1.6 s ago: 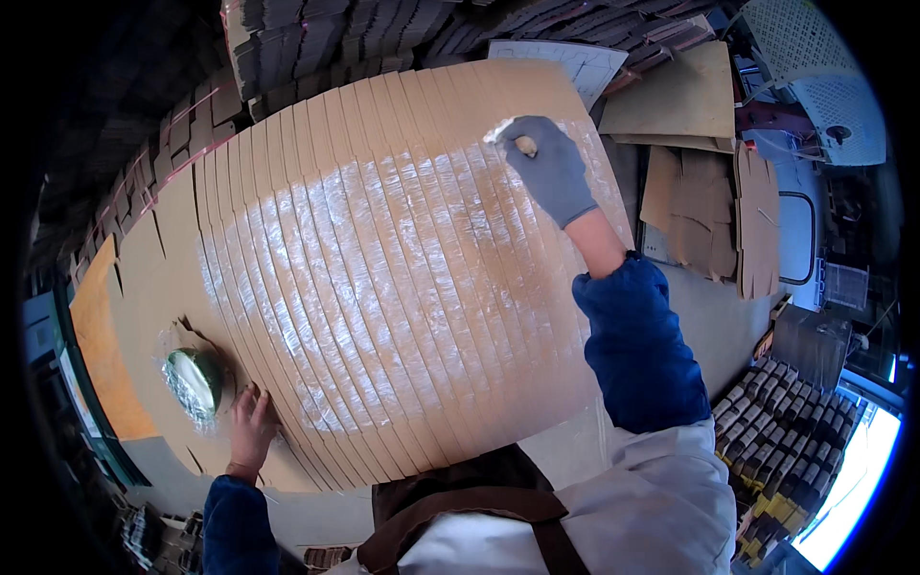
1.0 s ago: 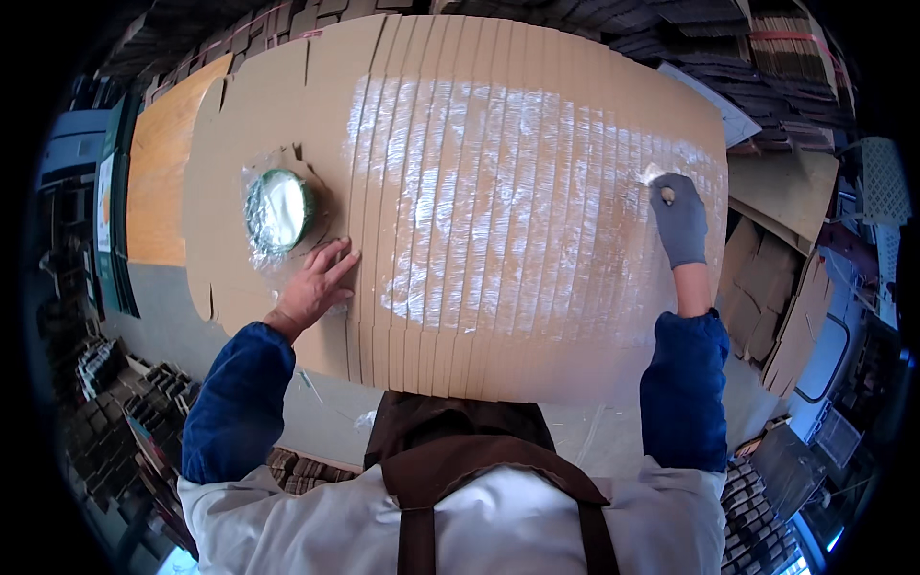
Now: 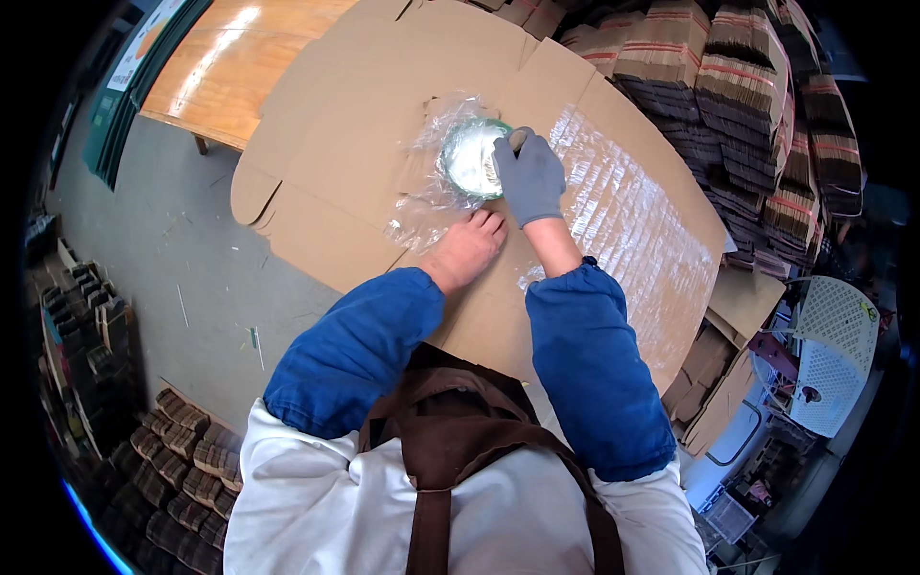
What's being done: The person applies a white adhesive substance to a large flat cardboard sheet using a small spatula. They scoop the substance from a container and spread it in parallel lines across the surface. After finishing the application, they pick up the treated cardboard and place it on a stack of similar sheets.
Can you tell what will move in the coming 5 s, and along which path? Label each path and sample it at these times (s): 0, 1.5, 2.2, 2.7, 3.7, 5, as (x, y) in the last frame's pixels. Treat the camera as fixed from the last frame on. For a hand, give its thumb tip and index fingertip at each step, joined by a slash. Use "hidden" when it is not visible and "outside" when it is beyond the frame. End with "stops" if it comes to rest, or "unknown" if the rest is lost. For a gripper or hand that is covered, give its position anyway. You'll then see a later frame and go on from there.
wooden-handled glue brush: (506, 149) (601, 207) (566, 167) (581, 146) (575, 178) (543, 192)
left hand: (492, 250)/(503, 228) (469, 253)/(488, 227) stops
right hand: (502, 139)/(516, 141) (594, 198)/(594, 199) (571, 164)/(572, 169) (580, 142)/(581, 148) (566, 170)/(568, 174) (548, 186)/(552, 191)

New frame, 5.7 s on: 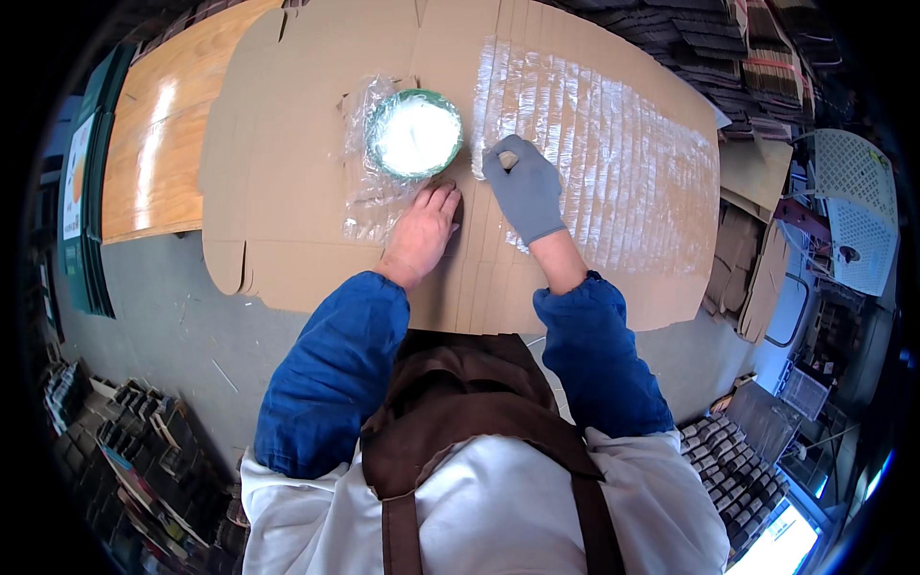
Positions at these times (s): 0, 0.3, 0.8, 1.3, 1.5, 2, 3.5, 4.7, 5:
wooden-handled glue brush: (499, 160) (509, 132) (454, 123) (508, 126) (553, 167) (501, 192) (502, 235) (515, 254) (528, 260)
left hand: (451, 224)/(459, 191) (454, 225)/(457, 193) (456, 221)/(459, 190) (450, 233)/(452, 202) (447, 236)/(450, 201) (445, 237)/(446, 202) (438, 236)/(448, 200) stops
right hand: (492, 157)/(502, 157) (498, 129)/(506, 131) (451, 119)/(461, 117) (537, 128)/(529, 130) (575, 167)/(570, 163) (508, 188)/(513, 189) (490, 232)/(496, 228) (516, 261)/(514, 255) (524, 264)/(517, 258)

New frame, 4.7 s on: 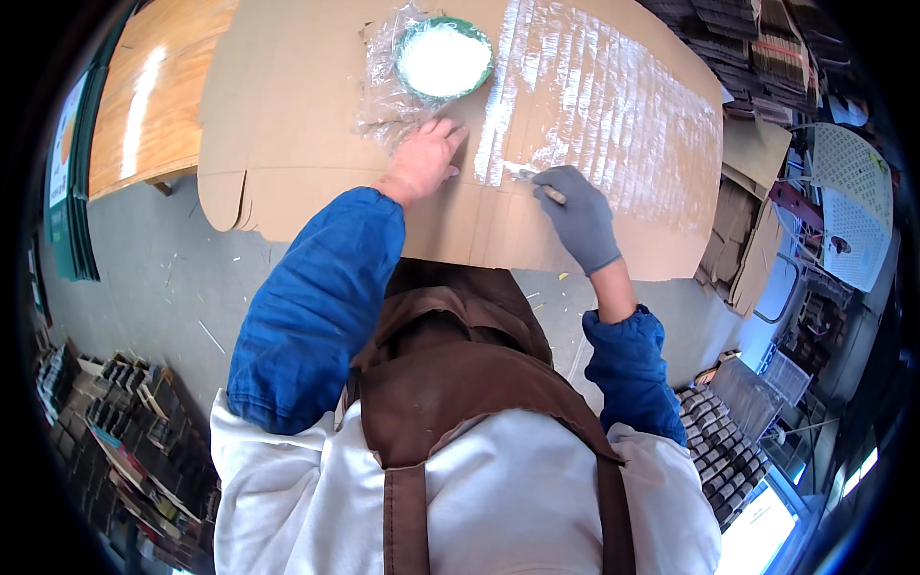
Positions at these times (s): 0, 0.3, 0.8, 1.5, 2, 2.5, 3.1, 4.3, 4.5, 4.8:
wooden-handled glue brush: (536, 183) (548, 191) (546, 200) (603, 201) (594, 205) (551, 140) (485, 40) (590, 106) (561, 104) (574, 97)
right hand: (538, 190)/(535, 184) (544, 194)/(537, 188) (556, 205)/(551, 200) (602, 209)/(597, 201) (603, 209)/(598, 206) (540, 145)/(543, 148) (480, 32)/(487, 36) (586, 100)/(588, 104) (569, 94)/(572, 97) (567, 90)/(573, 95)

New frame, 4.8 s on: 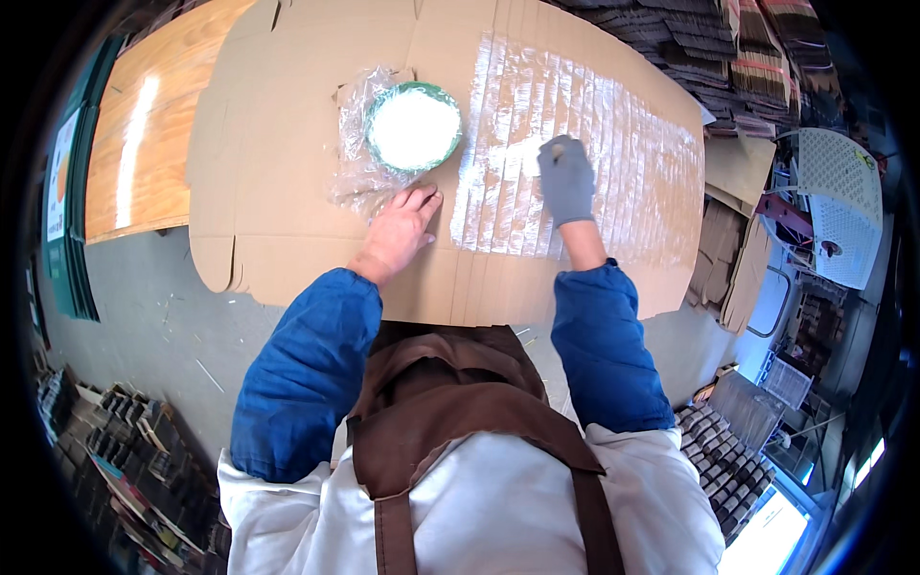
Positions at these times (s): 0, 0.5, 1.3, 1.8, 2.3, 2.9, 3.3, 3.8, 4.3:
wooden-handled glue brush: (548, 152) (525, 105) (514, 62) (533, 147) (531, 161) (491, 218) (511, 230) (532, 186) (560, 158)
right hand: (541, 146)/(547, 150) (530, 91)/(537, 97) (539, 67)/(536, 61) (535, 160)/(531, 154) (524, 182)/(521, 174) (494, 222)/(498, 217) (512, 238)/(518, 232) (546, 193)/(547, 187) (557, 172)/(559, 166)

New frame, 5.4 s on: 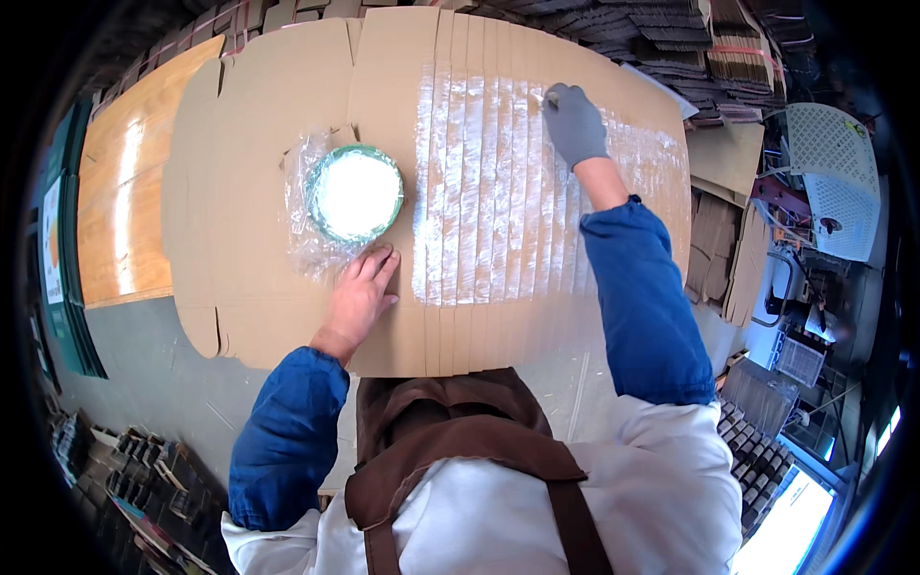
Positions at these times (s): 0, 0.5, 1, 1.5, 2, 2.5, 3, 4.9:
wooden-handled glue brush: (548, 101) (549, 90) (514, 135) (489, 171) (586, 199) (536, 241) (541, 270) (493, 267)
right hand: (539, 103)/(544, 102) (547, 91)/(550, 87) (521, 134)/(525, 132) (496, 174)/(504, 172) (573, 195)/(579, 196) (539, 240)/(544, 239) (547, 277)/(548, 273) (507, 263)/(508, 259)

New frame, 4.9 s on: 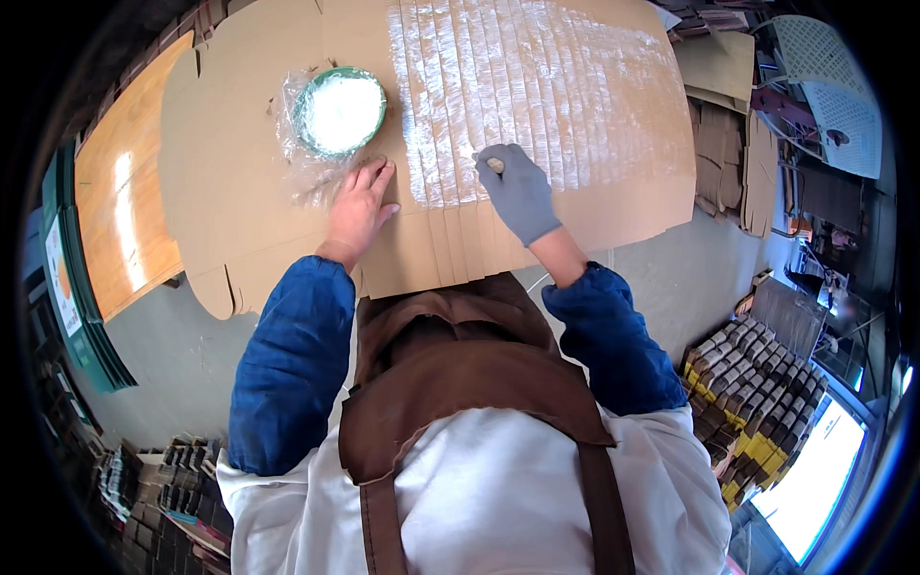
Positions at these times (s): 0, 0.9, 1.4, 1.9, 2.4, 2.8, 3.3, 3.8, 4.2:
wooden-handled glue brush: (489, 162) (502, 136) (493, 114) (469, 98) (446, 110) (436, 74) (436, 41) (432, 85) (438, 116)
right hand: (501, 156)/(502, 152) (504, 138)/(511, 139) (499, 109)/(507, 110) (458, 107)/(468, 107) (434, 111)/(443, 108) (425, 74)/(436, 76) (424, 38)/(433, 39) (425, 77)/(433, 78) (426, 119)/(435, 117)

